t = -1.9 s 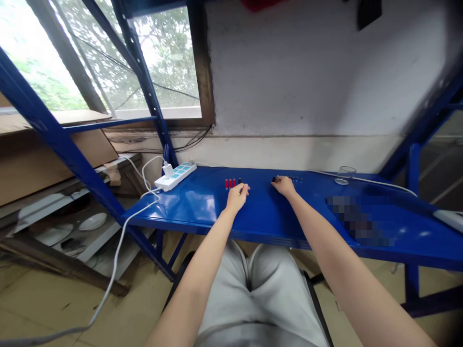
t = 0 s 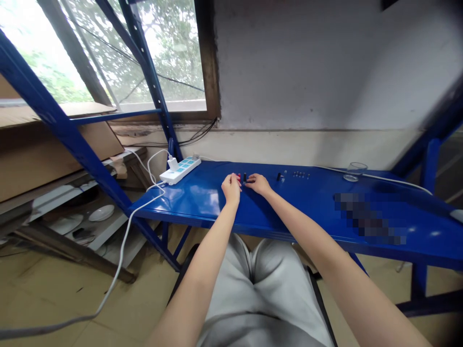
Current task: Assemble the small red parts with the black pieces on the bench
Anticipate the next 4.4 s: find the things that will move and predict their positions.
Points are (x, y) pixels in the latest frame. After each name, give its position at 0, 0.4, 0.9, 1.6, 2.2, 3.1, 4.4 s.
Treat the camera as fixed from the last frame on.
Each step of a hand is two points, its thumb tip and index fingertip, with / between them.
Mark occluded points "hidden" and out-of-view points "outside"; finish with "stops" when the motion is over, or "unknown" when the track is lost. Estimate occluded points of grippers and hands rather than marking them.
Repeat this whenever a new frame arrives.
small black pen-like part: (245, 178) (244, 178) (257, 171) (258, 179) (260, 181) stops
left hand: (233, 173)/(239, 180) (233, 173)/(239, 180) (246, 175)/(248, 176) (255, 182)/(255, 177) (258, 183)/(257, 179) (256, 181)/(256, 182) (257, 178)/(256, 178)

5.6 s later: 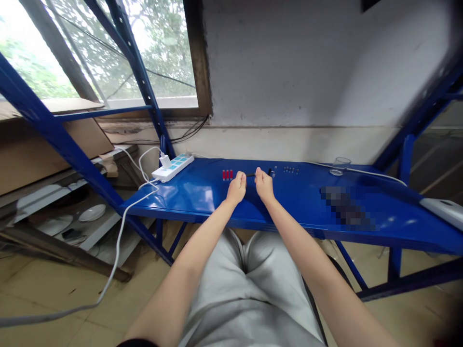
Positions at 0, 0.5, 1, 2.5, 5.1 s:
small black pen-like part: (250, 174) (249, 176) (257, 170) (245, 172) (270, 172)
left hand: (245, 176)/(247, 180) (242, 174)/(245, 183) (251, 170)/(253, 168) (245, 172)/(247, 175) (245, 177)/(251, 178)
right hand: (259, 169)/(256, 181) (257, 170)/(255, 182) (267, 167)/(261, 179) (248, 174)/(247, 175) (269, 178)/(271, 178)

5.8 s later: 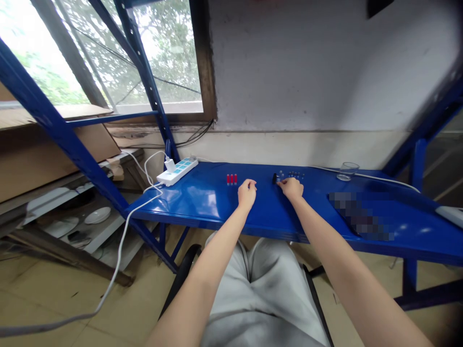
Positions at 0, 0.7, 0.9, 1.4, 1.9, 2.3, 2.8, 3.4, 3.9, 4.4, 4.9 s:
small red pen-like part: (235, 178) (235, 178) (235, 178) (235, 178) (235, 178) (235, 177) (246, 179) (259, 184) (257, 183) (259, 186) (253, 182)
left hand: (251, 182)/(257, 184) (252, 183)/(258, 184) (252, 183)/(257, 185) (255, 183)/(260, 185) (243, 185)/(235, 173) (242, 184)/(235, 173) (246, 179)/(247, 178) (255, 183)/(254, 182) (252, 180)/(252, 183) (259, 183)/(257, 183) (254, 179)/(252, 180)
right hand: (279, 183)/(281, 185) (278, 183)/(280, 184) (278, 183)/(280, 184) (283, 184)/(280, 186) (275, 185)/(272, 187) (272, 186)/(269, 188) (272, 186)/(269, 189) (264, 185)/(262, 186) (264, 186)/(263, 183) (263, 189)/(261, 187) (276, 190)/(277, 188)

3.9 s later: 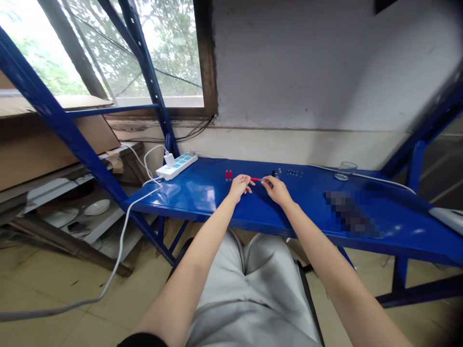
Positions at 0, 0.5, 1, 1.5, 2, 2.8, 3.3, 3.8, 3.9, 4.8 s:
small red pen-like part: (255, 179) (257, 182) (252, 178) (254, 179) (258, 181) (274, 178) stops
small red pen-like part: (231, 174) (231, 174) (231, 174) (231, 174) (231, 174) (231, 174) (231, 174) (231, 174) (231, 174) (242, 176)
left hand: (251, 177)/(251, 180) (257, 179)/(255, 180) (252, 175)/(250, 176) (255, 178)/(253, 179) (262, 183)/(260, 182) (275, 181)/(272, 181) (276, 182)/(271, 182) (240, 181)/(237, 167) (236, 182)/(231, 167) (242, 174)/(244, 175)
right hand: (262, 182)/(261, 180) (261, 186)/(259, 183) (274, 187)/(275, 185) (279, 185)/(280, 185) (279, 185)/(279, 186) (279, 184)/(280, 185) (279, 184)/(280, 185) (279, 184)/(283, 185) (279, 183)/(282, 186) (273, 181)/(275, 189)

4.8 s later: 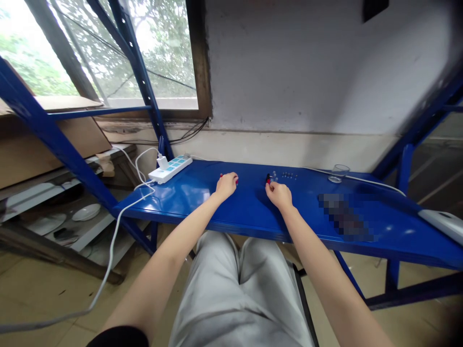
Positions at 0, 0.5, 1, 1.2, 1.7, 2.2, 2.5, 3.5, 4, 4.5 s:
small red pen-like part: (236, 179) (252, 181) (252, 183) (251, 183) (250, 184) (248, 183) (245, 181) (266, 184) stops
left hand: (236, 178)/(238, 178) (248, 181)/(250, 179) (248, 183)/(250, 180) (246, 183)/(249, 180) (248, 183)/(249, 181) (248, 182)/(248, 182) (245, 179)/(245, 182) (270, 188)/(268, 189) (270, 191)/(266, 191) (233, 167)/(231, 161)
right hand: (267, 185)/(269, 193) (260, 183)/(259, 185) (258, 185)/(257, 187) (257, 186)/(256, 185) (256, 187)/(254, 183) (255, 188)/(253, 185) (266, 191)/(266, 191) (274, 191)/(275, 192) (274, 191)/(276, 192) (278, 182)/(283, 176)

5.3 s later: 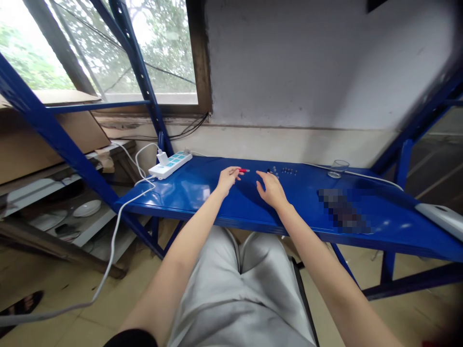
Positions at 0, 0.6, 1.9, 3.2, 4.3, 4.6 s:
small red pen-like part: (242, 171) (249, 181) (250, 179) (268, 180) stops
left hand: (239, 171)/(241, 170) (247, 180)/(248, 178) (251, 178)/(249, 177) (269, 187)/(272, 184) (269, 180)/(270, 181) (267, 179)/(266, 180)
right hand: (259, 183)/(255, 172) (255, 184)/(251, 181) (274, 178)/(274, 175) (276, 190)/(277, 192) (269, 185)/(270, 188) (269, 181)/(269, 184)

